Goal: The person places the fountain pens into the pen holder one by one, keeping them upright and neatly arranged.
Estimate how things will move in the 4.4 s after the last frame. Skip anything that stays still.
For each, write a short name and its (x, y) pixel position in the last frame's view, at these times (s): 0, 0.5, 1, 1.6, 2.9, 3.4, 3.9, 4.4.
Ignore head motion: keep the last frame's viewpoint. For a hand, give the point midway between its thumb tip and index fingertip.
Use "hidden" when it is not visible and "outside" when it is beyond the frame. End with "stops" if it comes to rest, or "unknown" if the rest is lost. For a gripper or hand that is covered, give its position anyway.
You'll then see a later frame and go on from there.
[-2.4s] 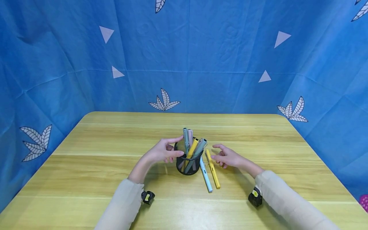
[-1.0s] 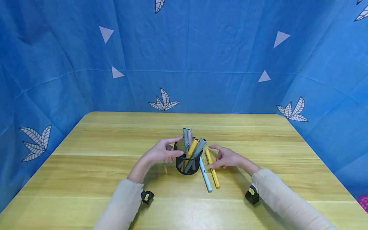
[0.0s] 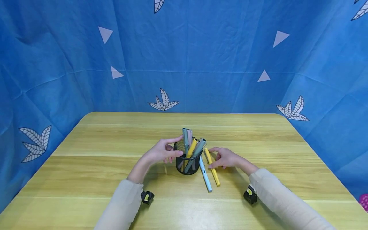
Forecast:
yellow fountain pen: (212, 167) (214, 166) (216, 166) (218, 163) (221, 149) (224, 143) (228, 134) (230, 127)
right hand: (210, 157) (211, 158) (213, 159) (215, 156) (218, 143) (220, 136) (225, 127) (227, 119)

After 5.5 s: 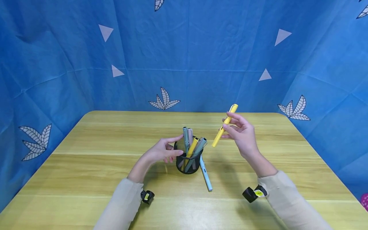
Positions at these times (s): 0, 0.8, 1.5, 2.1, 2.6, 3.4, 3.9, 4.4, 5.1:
yellow fountain pen: (225, 125) (217, 129) (212, 132) (206, 137) (201, 143) (193, 153) (192, 155) stops
right hand: (224, 119) (217, 125) (211, 130) (205, 137) (202, 137) (199, 142) (198, 143) (204, 141) (209, 140)

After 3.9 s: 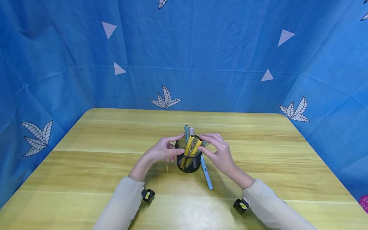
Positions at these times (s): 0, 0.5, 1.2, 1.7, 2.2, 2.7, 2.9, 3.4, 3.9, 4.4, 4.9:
right hand: (200, 142) (206, 140) (210, 139) (210, 142) (208, 145) (209, 145) (209, 145) (208, 147) (205, 153) (202, 155) (201, 156)

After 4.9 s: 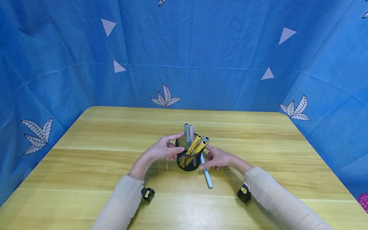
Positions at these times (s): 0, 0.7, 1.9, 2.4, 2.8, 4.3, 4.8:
light blue fountain pen: (206, 170) (206, 170) (211, 167) (212, 164) (214, 158) (222, 135) (221, 127)
right hand: (201, 154) (201, 157) (204, 154) (206, 150) (208, 145) (218, 124) (222, 115)

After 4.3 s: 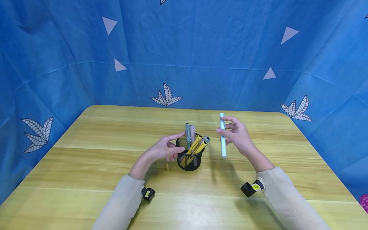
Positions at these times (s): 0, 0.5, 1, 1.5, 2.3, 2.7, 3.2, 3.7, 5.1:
light blue fountain pen: (223, 135) (222, 127) (222, 123) (220, 122) (213, 121) (209, 121) (205, 124) (202, 125) (189, 144)
right hand: (219, 124) (223, 115) (225, 113) (224, 114) (217, 114) (212, 115) (209, 115) (208, 115) (192, 133)

